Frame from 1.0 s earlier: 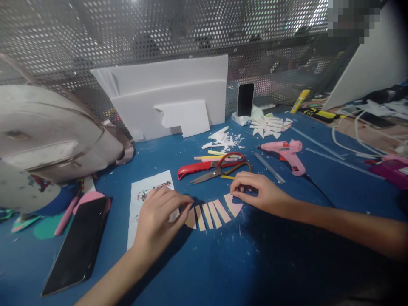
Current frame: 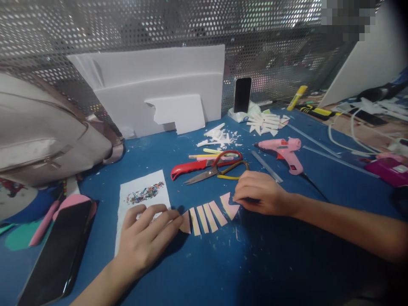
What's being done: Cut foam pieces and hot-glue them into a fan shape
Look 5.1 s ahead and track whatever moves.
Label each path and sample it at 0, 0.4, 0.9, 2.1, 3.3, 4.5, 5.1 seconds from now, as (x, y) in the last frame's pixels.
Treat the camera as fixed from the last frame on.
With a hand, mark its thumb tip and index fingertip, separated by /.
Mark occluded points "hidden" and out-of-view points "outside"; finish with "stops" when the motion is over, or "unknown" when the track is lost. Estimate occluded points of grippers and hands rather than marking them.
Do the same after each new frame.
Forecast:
left hand: (174, 219)/(180, 220) (169, 226)/(180, 222) (170, 228)/(181, 223) (169, 224)/(177, 224) (169, 223)/(178, 221) (191, 237)/(186, 201) (180, 223)/(187, 201)
right hand: (238, 200)/(236, 201) (240, 200)/(236, 201) (240, 200)/(235, 202) (241, 198)/(237, 201) (239, 197)/(236, 200) (249, 176)/(249, 181) (246, 179)/(246, 182)

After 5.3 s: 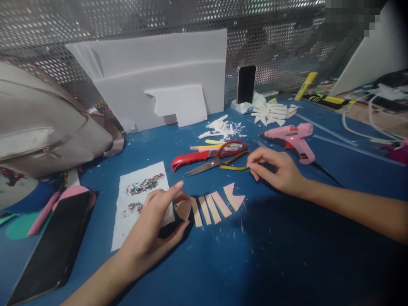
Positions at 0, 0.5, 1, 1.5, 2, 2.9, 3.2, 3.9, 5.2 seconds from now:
left hand: (181, 217)/(179, 184) (182, 226)/(170, 181) (181, 225)/(160, 180) (184, 230)/(163, 179) (185, 230)/(169, 182) (182, 240)/(172, 204) (184, 240)/(174, 203) (186, 238)/(176, 206) (188, 217)/(181, 193)
right hand: (251, 167)/(251, 169) (248, 170)/(248, 171) (248, 169)/(246, 171) (247, 169)/(245, 171) (245, 171)/(245, 174) (246, 173)/(244, 172) (245, 173)/(244, 173) (244, 173)/(243, 173) (245, 175)/(245, 177)

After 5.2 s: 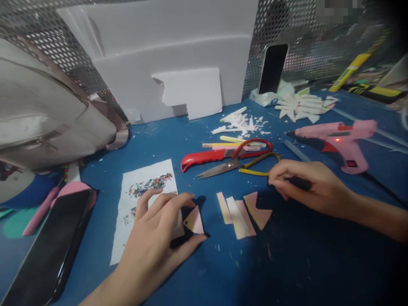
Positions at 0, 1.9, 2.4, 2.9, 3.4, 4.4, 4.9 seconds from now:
pink and yellow foam strip: (224, 208) hidden (220, 221) (220, 221) (217, 224) stops
pink and yellow foam strip: (235, 216) (235, 216) (235, 216) (235, 216) (235, 216) (228, 219) (227, 222)
right hand: (275, 185)/(275, 187) (277, 191)/(274, 191) (278, 189)/(273, 189) (276, 188)/(273, 190) (277, 185)/(277, 187) (280, 196)/(279, 196) (279, 195)/(278, 198)

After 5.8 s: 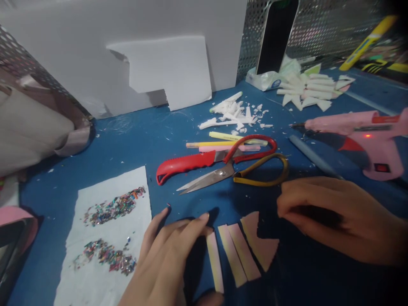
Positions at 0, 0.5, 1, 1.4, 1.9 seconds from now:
pink and yellow foam strip: (200, 285) (200, 285) outside (193, 304) (206, 291)
left hand: (201, 269)/(205, 213) outside/(197, 224) (179, 298)/(200, 239) (193, 292)/(215, 237) (200, 291)/(209, 232)

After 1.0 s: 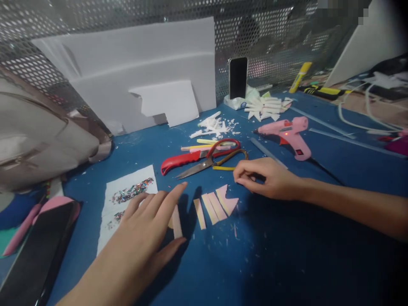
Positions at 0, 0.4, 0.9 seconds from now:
pink and yellow foam strip: (177, 222) (184, 217) (190, 214)
left hand: (177, 228)/(187, 189) (185, 223)/(194, 184) (189, 222)/(192, 185)

